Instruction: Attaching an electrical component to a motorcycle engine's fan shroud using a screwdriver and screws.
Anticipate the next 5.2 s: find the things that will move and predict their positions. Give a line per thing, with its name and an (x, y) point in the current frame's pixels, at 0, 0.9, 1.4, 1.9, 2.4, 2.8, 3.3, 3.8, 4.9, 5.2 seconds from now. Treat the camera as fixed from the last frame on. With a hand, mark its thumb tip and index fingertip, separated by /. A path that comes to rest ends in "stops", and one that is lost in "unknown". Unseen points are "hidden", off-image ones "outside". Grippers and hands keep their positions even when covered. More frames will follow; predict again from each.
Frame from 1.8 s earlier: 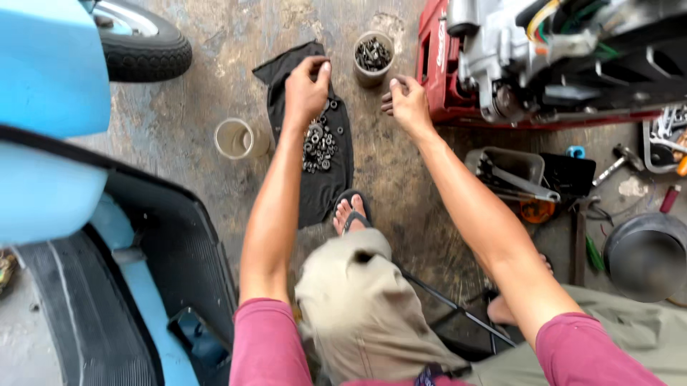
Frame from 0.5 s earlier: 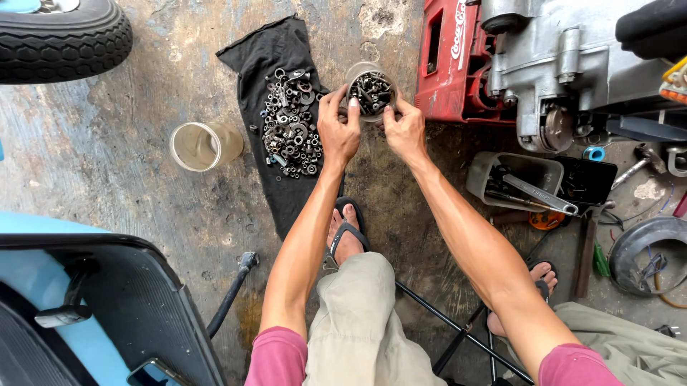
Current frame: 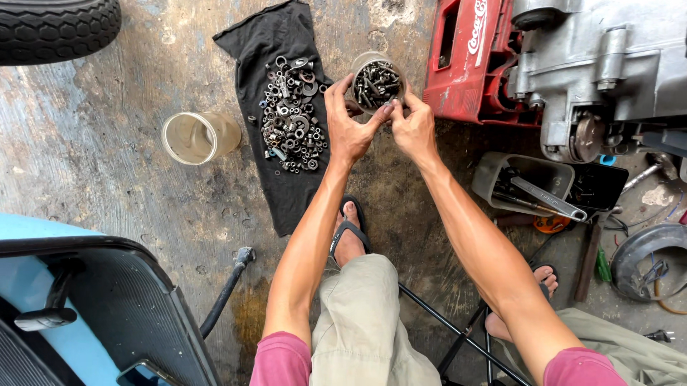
clear plastic cup of bolts: (376, 85) (377, 88) (383, 98) (385, 84) (387, 83) stops
left hand: (391, 107)/(350, 73) (385, 120)/(351, 78) (387, 127)/(359, 86) (391, 105)/(388, 73) (377, 105)/(392, 80) (386, 85)/(382, 84) (386, 69)/(370, 73) (372, 87)/(358, 80) (382, 68)/(368, 68) (395, 65)/(389, 42)
right hand: (397, 103)/(392, 89) (394, 104)/(387, 99) (399, 112)/(395, 97) (404, 121)/(411, 85) (414, 122)/(419, 88) (401, 120)/(415, 84) (388, 115)/(414, 77) (398, 128)/(416, 80) (403, 115)/(417, 76) (402, 117)/(416, 74)

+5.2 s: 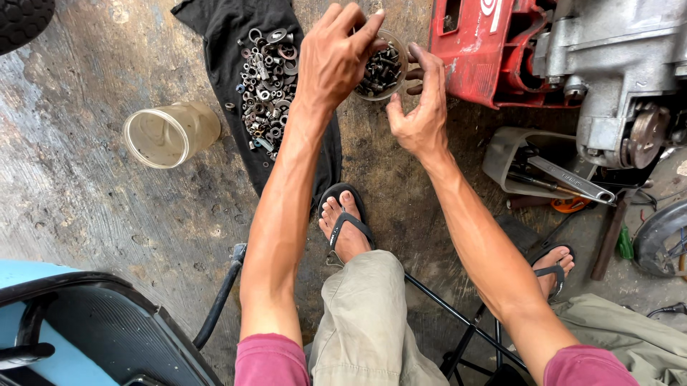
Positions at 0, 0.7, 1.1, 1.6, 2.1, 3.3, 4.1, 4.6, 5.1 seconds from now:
clear plastic cup of bolts: (381, 68) (373, 66) (372, 69) (373, 71) (367, 73) (361, 73) (373, 73) (371, 73) (406, 131)
small metal screw: hidden hidden hidden hidden hidden hidden (389, 72) (404, 82) (610, 280)
left hand: (387, 37)/(377, 9) (374, 99)/(348, 66) (390, 92)/(345, 47) (379, 102)/(359, 43) (376, 105)/(360, 44) (370, 105)/(359, 44) (387, 101)/(354, 39) (375, 101)/(351, 41) (379, 95)/(369, 19)
right hand: (398, 102)/(413, 49) (396, 72)/(371, 57) (375, 95)/(366, 74) (382, 79)/(370, 71) (386, 86)/(368, 74) (358, 87)/(368, 84) (393, 75)/(393, 62) (411, 92)/(399, 77) (624, 299)/(599, 265)

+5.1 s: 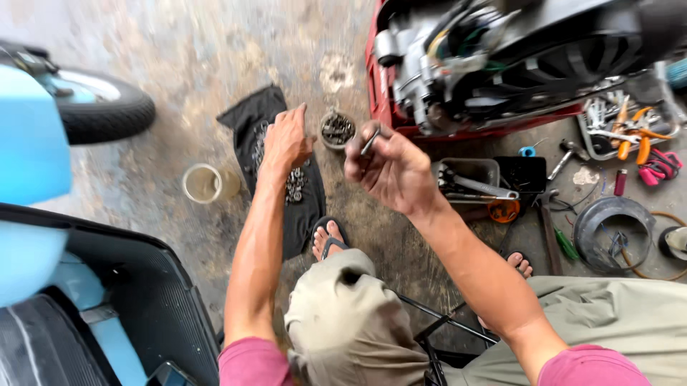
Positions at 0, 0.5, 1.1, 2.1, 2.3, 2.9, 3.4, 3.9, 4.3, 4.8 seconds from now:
small metal screw: (369, 142) (541, 164) outside outside outside outside outside outside hidden hidden
black ignition coil with cable: (459, 66) (459, 66) (472, 7) (506, 14) (503, 13) (500, 4) stops
left hand: (316, 142)/(303, 106) (472, 43)/outside (485, 28)/outside (495, 35)/outside (495, 34)/outside (496, 27)/outside stops
right hand: (376, 147)/(365, 138) (543, 174)/(544, 155) outside outside outside outside outside outside outside outside

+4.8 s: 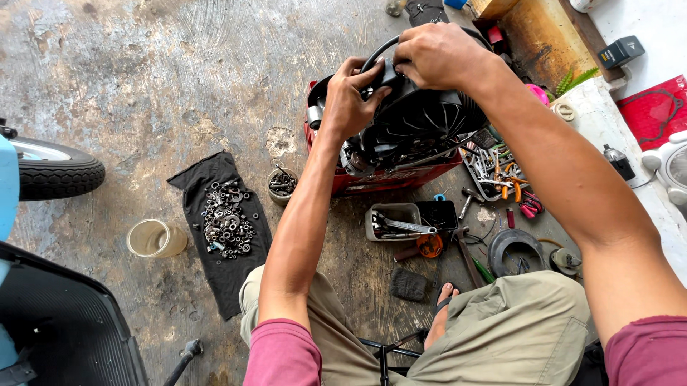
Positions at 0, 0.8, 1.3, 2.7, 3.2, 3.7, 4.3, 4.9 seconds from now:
left hand: (389, 88)/(384, 59) (392, 88)/(387, 61) (392, 86)/(385, 58) (391, 88)/(384, 58) (391, 90)/(384, 59) (382, 80)/(383, 63) (382, 80)/(364, 60) (381, 82)/(378, 62)

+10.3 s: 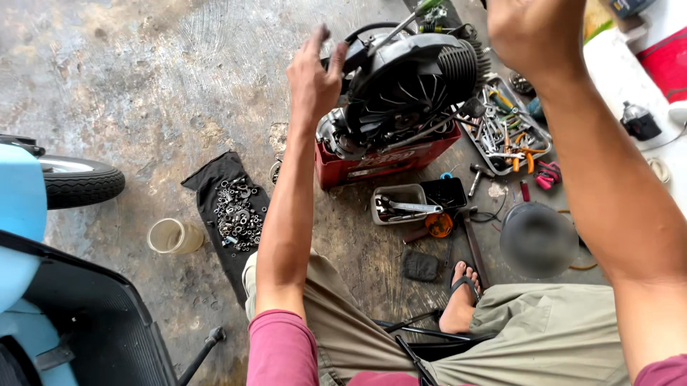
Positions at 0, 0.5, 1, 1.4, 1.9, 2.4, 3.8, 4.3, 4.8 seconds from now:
left hand: (348, 45)/(323, 22) (357, 55)/(350, 39) (356, 54)/(349, 38) (356, 53)/(349, 39) (356, 56)/(345, 28) (357, 58)/(361, 33) stops

